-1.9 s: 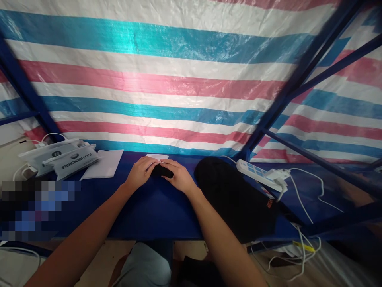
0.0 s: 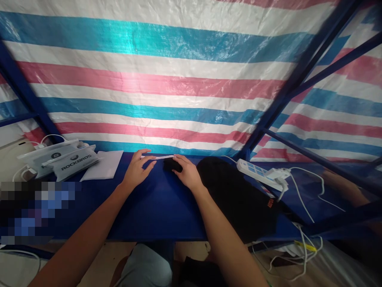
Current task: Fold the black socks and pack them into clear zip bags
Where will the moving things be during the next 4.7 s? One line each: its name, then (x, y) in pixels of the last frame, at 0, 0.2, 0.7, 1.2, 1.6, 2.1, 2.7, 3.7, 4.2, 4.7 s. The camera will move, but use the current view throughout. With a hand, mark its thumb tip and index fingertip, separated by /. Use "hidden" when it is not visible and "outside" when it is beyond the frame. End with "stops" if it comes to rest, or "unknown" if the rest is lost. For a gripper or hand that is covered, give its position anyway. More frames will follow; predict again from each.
black sock: (171, 165) (171, 166) (170, 167) (175, 164) (169, 175) (167, 166) (172, 166) (168, 169) (167, 167) (166, 166)
clear zip bag: (158, 157) (158, 158) (158, 160) (153, 158) (154, 160) (159, 163) (165, 162) (163, 168) (162, 166) (163, 164)
left hand: (154, 163)/(157, 159) (155, 163)/(158, 159) (146, 160)/(150, 158) (139, 161)/(145, 150) (144, 162)/(147, 154) (155, 170)/(161, 158) (163, 172)/(167, 158) (163, 176)/(166, 162) (159, 169)/(165, 162) (156, 164)/(161, 158)
right hand: (175, 170)/(171, 158) (174, 170)/(170, 158) (173, 172)/(168, 160) (175, 170)/(174, 159) (175, 180)/(170, 165) (170, 171)/(164, 161) (172, 170)/(169, 159) (172, 174)/(169, 163) (169, 172)/(166, 163) (170, 169)/(168, 158)

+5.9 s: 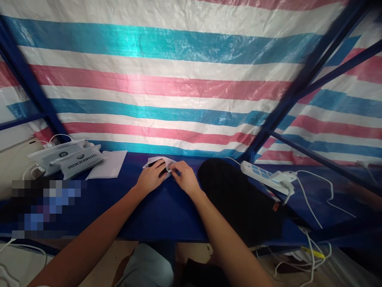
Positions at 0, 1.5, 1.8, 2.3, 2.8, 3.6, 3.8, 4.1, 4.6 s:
clear zip bag: (161, 163) (159, 160) (160, 161) (168, 161) (167, 162) (166, 164) (166, 164) (166, 164) (172, 160)
left hand: (166, 172)/(170, 164) (165, 168)/(168, 163) (165, 169)/(170, 167) (150, 160)/(152, 160) (153, 161)/(155, 159) (162, 171)/(166, 173) (162, 172)/(165, 175) (162, 173)/(165, 172) (134, 160)/(125, 162)
right hand: (174, 171)/(168, 169) (174, 167)/(170, 168) (173, 168)/(170, 169) (187, 160)/(186, 162) (183, 164)/(183, 161) (177, 172)/(173, 174) (177, 174)/(173, 175) (177, 173)/(175, 174) (184, 168)/(182, 167)

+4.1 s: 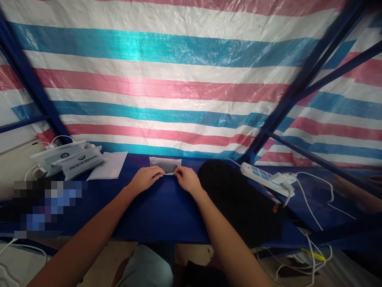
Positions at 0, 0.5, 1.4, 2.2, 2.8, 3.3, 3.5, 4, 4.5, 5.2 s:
black sock: (167, 167) (173, 162) (190, 154) (166, 146) (93, 155) (96, 160) stops
clear zip bag: (166, 165) (172, 162) (190, 152) (166, 145) (93, 155) (96, 159) stops
stack of clear zip bags: (110, 166) (107, 164) (153, 170) (148, 168) (152, 166) (153, 166) (143, 166) (134, 163) (129, 162) (129, 162)
left hand: (162, 174)/(165, 173) (135, 161)/(126, 163) (175, 184)/(172, 175) (174, 182)/(173, 175) (173, 179)/(173, 174) (171, 181)/(172, 174) (163, 176)/(168, 171) (147, 170)/(155, 165) (142, 166)/(148, 163) (143, 166)/(146, 163)
right hand: (177, 174)/(175, 175) (184, 169)/(182, 169) (204, 155)/(201, 154) (176, 146)/(174, 146) (92, 158)/(93, 158) (116, 146)/(115, 147) (156, 155)/(155, 157) (204, 172)/(204, 170) (204, 175)/(203, 171) (204, 176)/(203, 171)

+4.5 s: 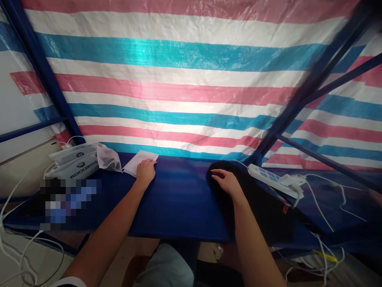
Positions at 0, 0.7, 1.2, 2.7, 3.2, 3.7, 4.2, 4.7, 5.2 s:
black sock: (253, 203) (253, 203) (253, 202) (186, 205) (186, 191) (171, 198) (178, 220) (178, 187) (180, 178)
left hand: (151, 167)/(157, 163) (153, 166)/(156, 163) (150, 167)/(156, 163) (165, 234)/(177, 230) (162, 183)/(162, 183) (154, 193)/(155, 186) (160, 243)/(179, 232) (182, 176)/(174, 179) (182, 170)/(177, 167)
right hand: (213, 176)/(212, 172) (213, 177)/(211, 172) (222, 167)/(223, 168) (222, 256)/(199, 229) (210, 179)/(206, 177) (191, 180)/(191, 180) (169, 203)/(168, 177) (193, 164)/(188, 168) (185, 171)/(187, 165)

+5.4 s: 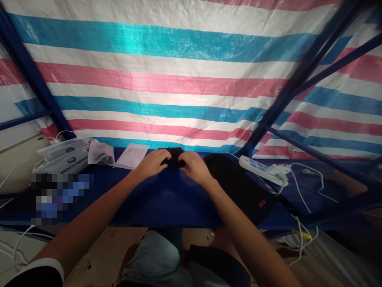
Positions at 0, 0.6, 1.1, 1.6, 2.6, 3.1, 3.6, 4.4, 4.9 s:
black sock: (174, 158) (172, 168) (171, 169) (175, 170) (174, 170) (175, 171) (175, 173) (175, 168) (182, 165)
left hand: (167, 164)/(171, 161) (170, 169)/(168, 171) (166, 178)/(172, 170) (169, 173)/(172, 171) (169, 169)/(170, 166) (170, 173)/(171, 168) (169, 181)/(174, 167) (164, 168)/(166, 161) (147, 161)/(144, 157)
right hand: (181, 167)/(177, 162) (180, 170)/(180, 166) (178, 176)/(177, 171) (179, 177)/(180, 169) (180, 172)/(179, 168) (179, 178)/(177, 167) (181, 173)/(178, 169) (180, 174)/(179, 162) (186, 169)/(186, 160)

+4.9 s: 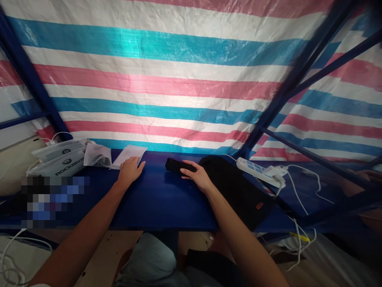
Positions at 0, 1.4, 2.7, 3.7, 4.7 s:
black sock: (178, 167) (171, 184) (166, 177) (183, 168) (179, 173)
clear zip bag: (131, 155) (155, 159) (178, 162) (168, 158) (164, 162)
left hand: (144, 163)/(141, 159) (155, 169)/(161, 160) (161, 167)/(165, 164) (154, 162)/(153, 154) (153, 165)/(159, 160)
right hand: (182, 170)/(183, 162) (179, 188)/(171, 171) (169, 183)/(162, 169) (187, 172)/(185, 159) (183, 178)/(184, 164)

